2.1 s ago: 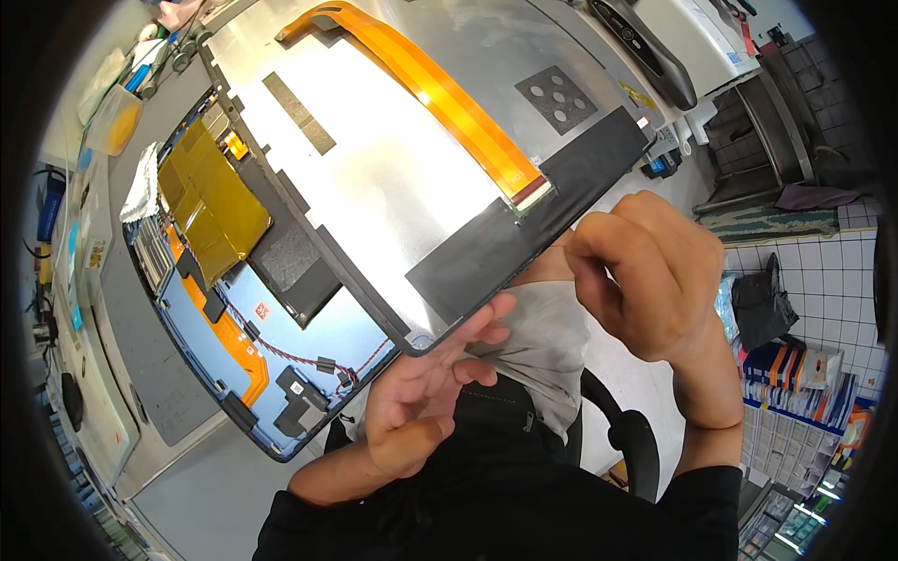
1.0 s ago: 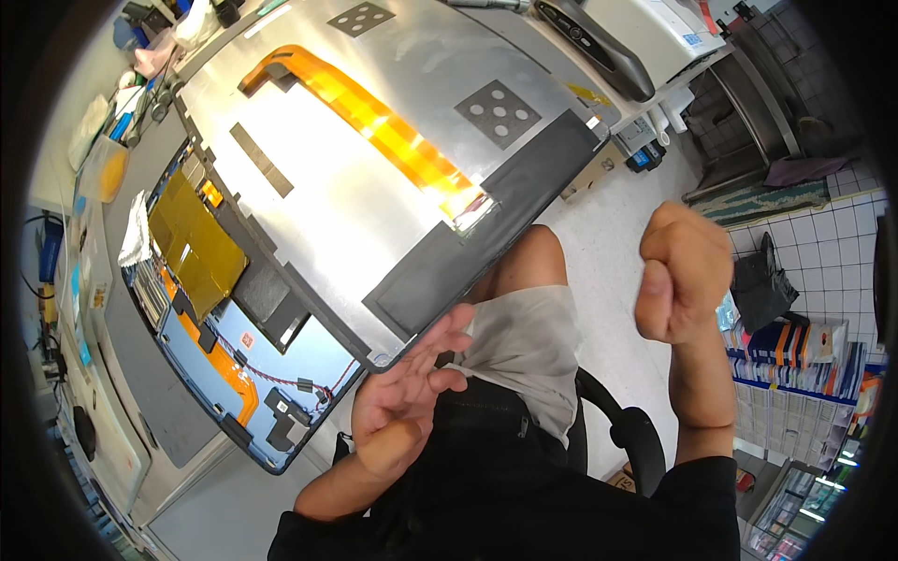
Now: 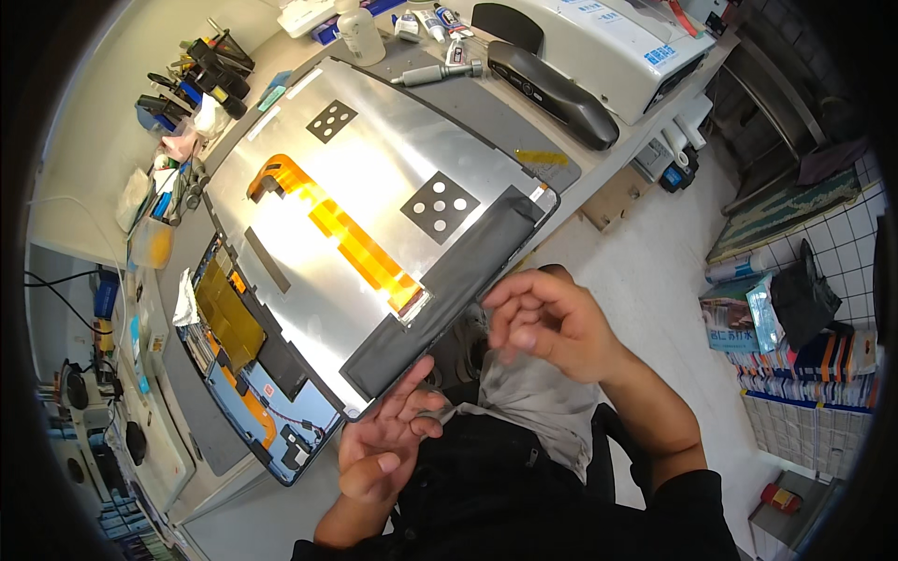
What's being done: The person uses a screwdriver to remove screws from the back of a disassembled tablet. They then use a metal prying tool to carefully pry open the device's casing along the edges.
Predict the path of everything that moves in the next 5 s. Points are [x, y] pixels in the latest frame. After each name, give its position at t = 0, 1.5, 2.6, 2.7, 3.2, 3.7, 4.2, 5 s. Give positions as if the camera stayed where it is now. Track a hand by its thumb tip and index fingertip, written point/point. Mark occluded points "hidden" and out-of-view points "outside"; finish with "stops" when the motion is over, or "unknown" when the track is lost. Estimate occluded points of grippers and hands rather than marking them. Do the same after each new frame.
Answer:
silver display panel with orange ribbon cable: [365, 231] [360, 281] [188, 458] [183, 448] [109, 324] [146, 283] [145, 275] [145, 275]
white cleaning cloth: [185, 302] [185, 302] [185, 302] [185, 302] [185, 302] [185, 302] [185, 302] [225, 299]
left hand: [398, 475]/[397, 364] [466, 441]/[458, 360] [274, 489]/[256, 436] [263, 482]/[249, 424] [149, 299]/[164, 278] [173, 326]/[193, 298] [170, 403]/[166, 404] [245, 398]/[246, 382]
right hand: [519, 334]/[498, 296] [566, 325]/[529, 260] [288, 339]/[271, 287] [281, 326]/[270, 278] [215, 114]/[216, 128] [217, 123]/[231, 135] [227, 103]/[253, 90] [235, 281]/[229, 279]

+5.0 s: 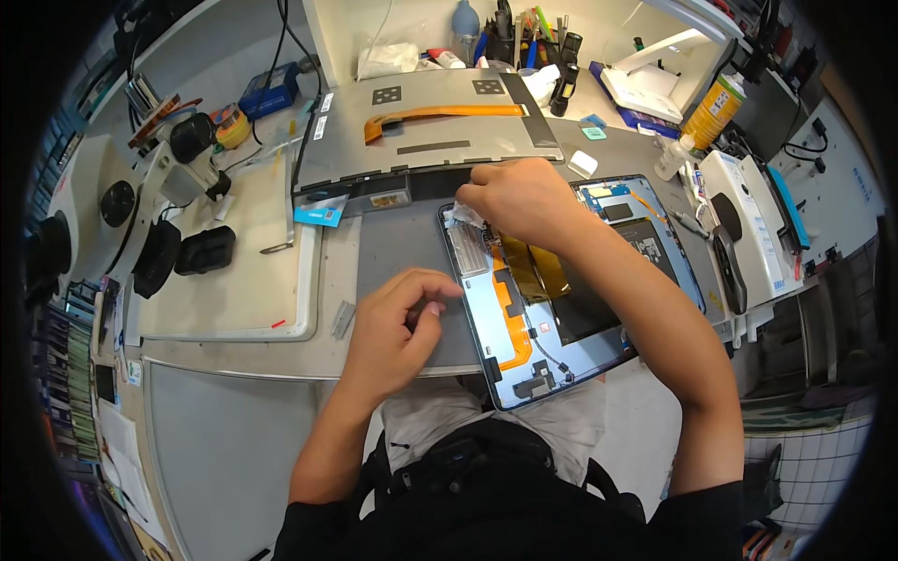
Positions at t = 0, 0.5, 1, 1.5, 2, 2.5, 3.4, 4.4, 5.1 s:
open blue tablet chassis: [575, 297] [575, 297] [575, 297] [575, 297] [575, 297] [620, 215] [585, 247] [572, 237] [567, 244]
white cleaning cloth: [467, 213] [653, 113] [624, 135] [624, 135] hidden hidden hidden hidden hidden
black electric screwdriver-like tool: [728, 271] [726, 274] [725, 277] [723, 279] [786, 207] [719, 366] [695, 363] [688, 355] [682, 370]
left hand: [434, 310]/[458, 297] [454, 321]/[470, 299] [455, 360]/[467, 315] [403, 368]/[418, 333] [471, 362]/[466, 340] [605, 386]/[612, 344] [576, 376]/[592, 354] [563, 385]/[580, 347] [563, 385]/[579, 351]
right hand: [487, 209]/[476, 201] [674, 114]/[670, 99] [684, 206]/[683, 196] [723, 250]/[734, 241] [770, 218]/[785, 201] [719, 389]/[714, 318] [711, 376]/[684, 318] [702, 361]/[677, 318] [697, 375]/[669, 331]

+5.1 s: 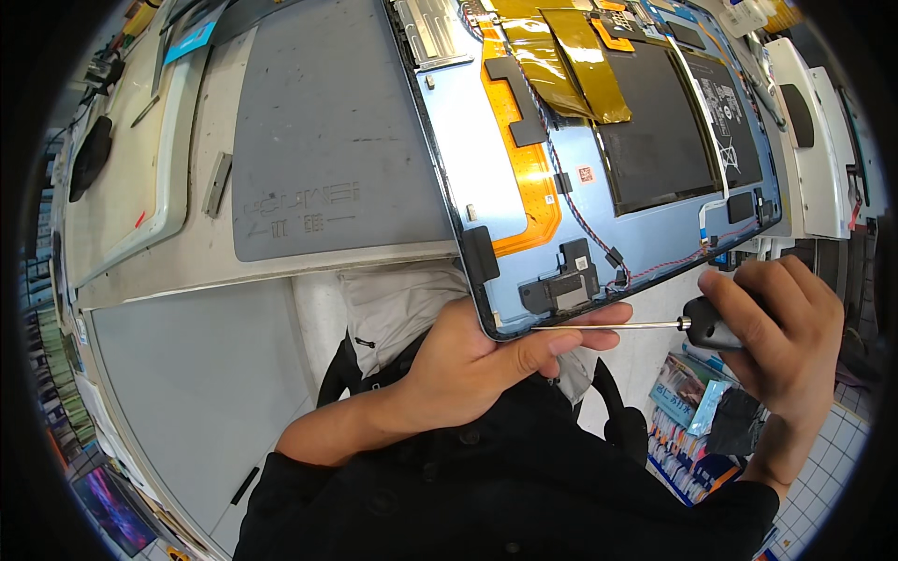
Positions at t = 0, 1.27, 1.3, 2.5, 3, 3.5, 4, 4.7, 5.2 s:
open blue tablet chassis: [606, 147] [592, 135] [590, 134] [583, 140] [579, 141] [578, 143] [581, 141] [581, 144] [588, 145]
black electric screwdriver-like tool: [713, 324] [737, 330] [735, 325] [732, 301] [728, 311] [723, 303] [726, 308] [724, 276] [730, 273]
left hand: [578, 345]/[600, 285] [558, 367]/[583, 283] [554, 364]/[580, 282] [585, 308]/[613, 290] [585, 309]/[612, 291] [579, 318]/[614, 294] [580, 313]/[611, 291] [582, 317]/[617, 294] [583, 320]/[615, 289]
right hand: [731, 346]/[717, 289] [721, 360]/[732, 282] [721, 358]/[732, 278] [733, 331]/[730, 256] [732, 338]/[732, 271] [724, 330]/[722, 262] [726, 334]/[726, 268] [739, 298]/[728, 233] [737, 297]/[727, 233]

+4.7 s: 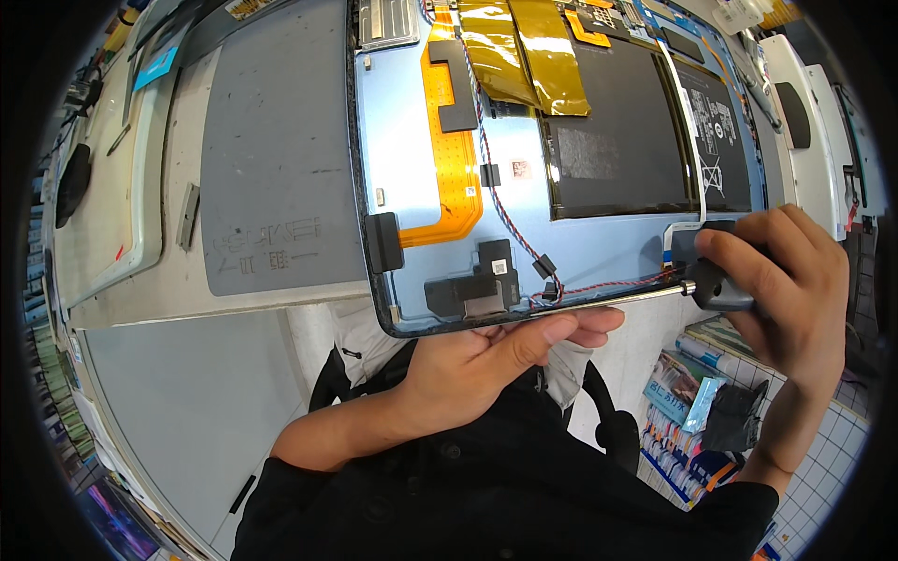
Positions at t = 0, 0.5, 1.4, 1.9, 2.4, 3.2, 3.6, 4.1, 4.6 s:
open blue tablet chassis: [570, 149] [576, 149] [574, 148] [573, 147] [573, 146] [573, 145] [572, 144] [577, 144] [599, 146]
black electric screwdriver-like tool: [718, 286] [724, 283] [713, 257] [706, 251] [717, 227] [704, 201] [698, 202] [701, 204] [727, 214]
right hand: [733, 308]/[723, 243] [731, 307]/[722, 243] [736, 280]/[712, 215] [730, 277]/[708, 210] [748, 242]/[713, 189] [740, 209]/[690, 163] [737, 210]/[684, 165] [739, 215]/[689, 165] [764, 231]/[715, 178]

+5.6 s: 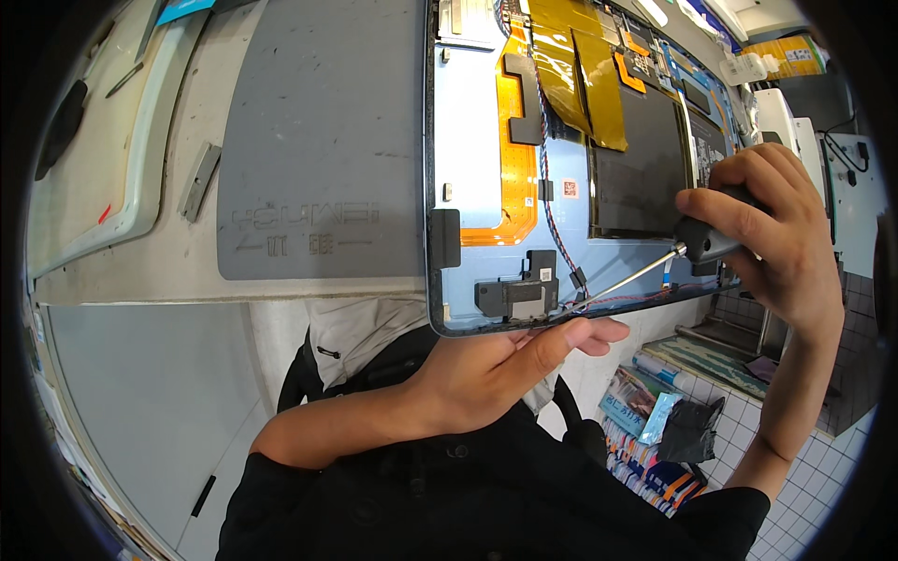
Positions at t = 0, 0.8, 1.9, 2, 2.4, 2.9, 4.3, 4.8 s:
black electric screwdriver-like tool: [704, 238] [703, 239] [686, 260] [685, 259] [679, 277] [671, 334] [637, 389] [647, 370]
left hand: [592, 338]/[622, 327] [586, 338]/[620, 330] [589, 313]/[624, 321] [590, 311]/[625, 322] [595, 316]/[627, 327] [579, 351]/[624, 325] [554, 356]/[600, 323] [507, 342]/[538, 325]
right hand: [739, 251]/[705, 206] [735, 251]/[700, 203] [727, 281]/[689, 218] [725, 281]/[688, 220] [707, 296]/[683, 236] [685, 358]/[670, 294] [635, 404]/[655, 315] [631, 412]/[657, 309]

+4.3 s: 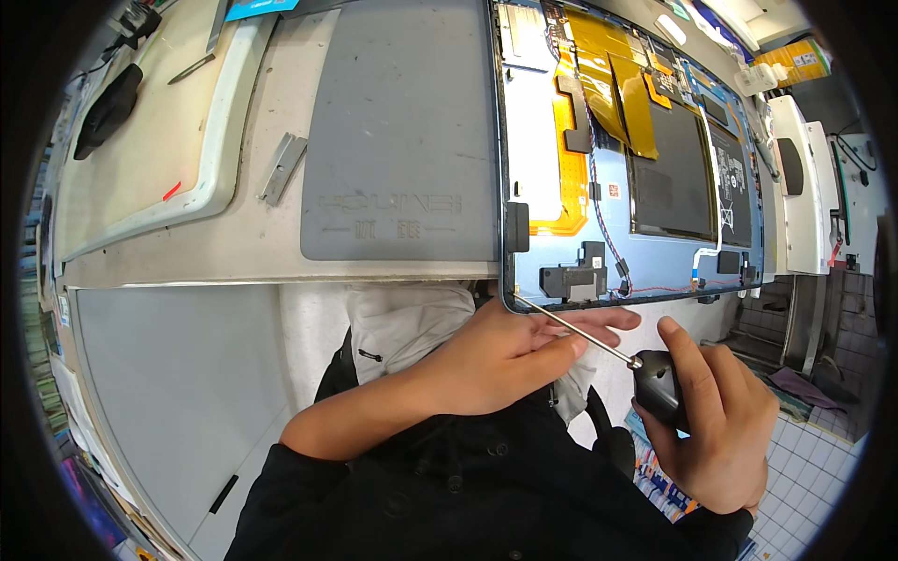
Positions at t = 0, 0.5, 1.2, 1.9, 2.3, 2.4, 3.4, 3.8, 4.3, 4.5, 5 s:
black electric screwdriver-like tool: [661, 387] [670, 368] [666, 355] [665, 358] [668, 358] [668, 358] [675, 345] [673, 350] [675, 341] [688, 354] [695, 377]
left hand: [583, 356]/[625, 324] [540, 337]/[568, 324] [530, 331]/[557, 330] [534, 329]/[560, 324] unknown
right hand: [660, 404]/[677, 313] [655, 411]/[678, 308] [662, 386]/[668, 302] [656, 397]/[670, 298] [660, 392]/[669, 300] [659, 392]/[668, 301] [669, 374]/[674, 305] [665, 385]/[674, 304] [655, 386]/[677, 288] [652, 394]/[689, 289] [653, 407]/[697, 325]

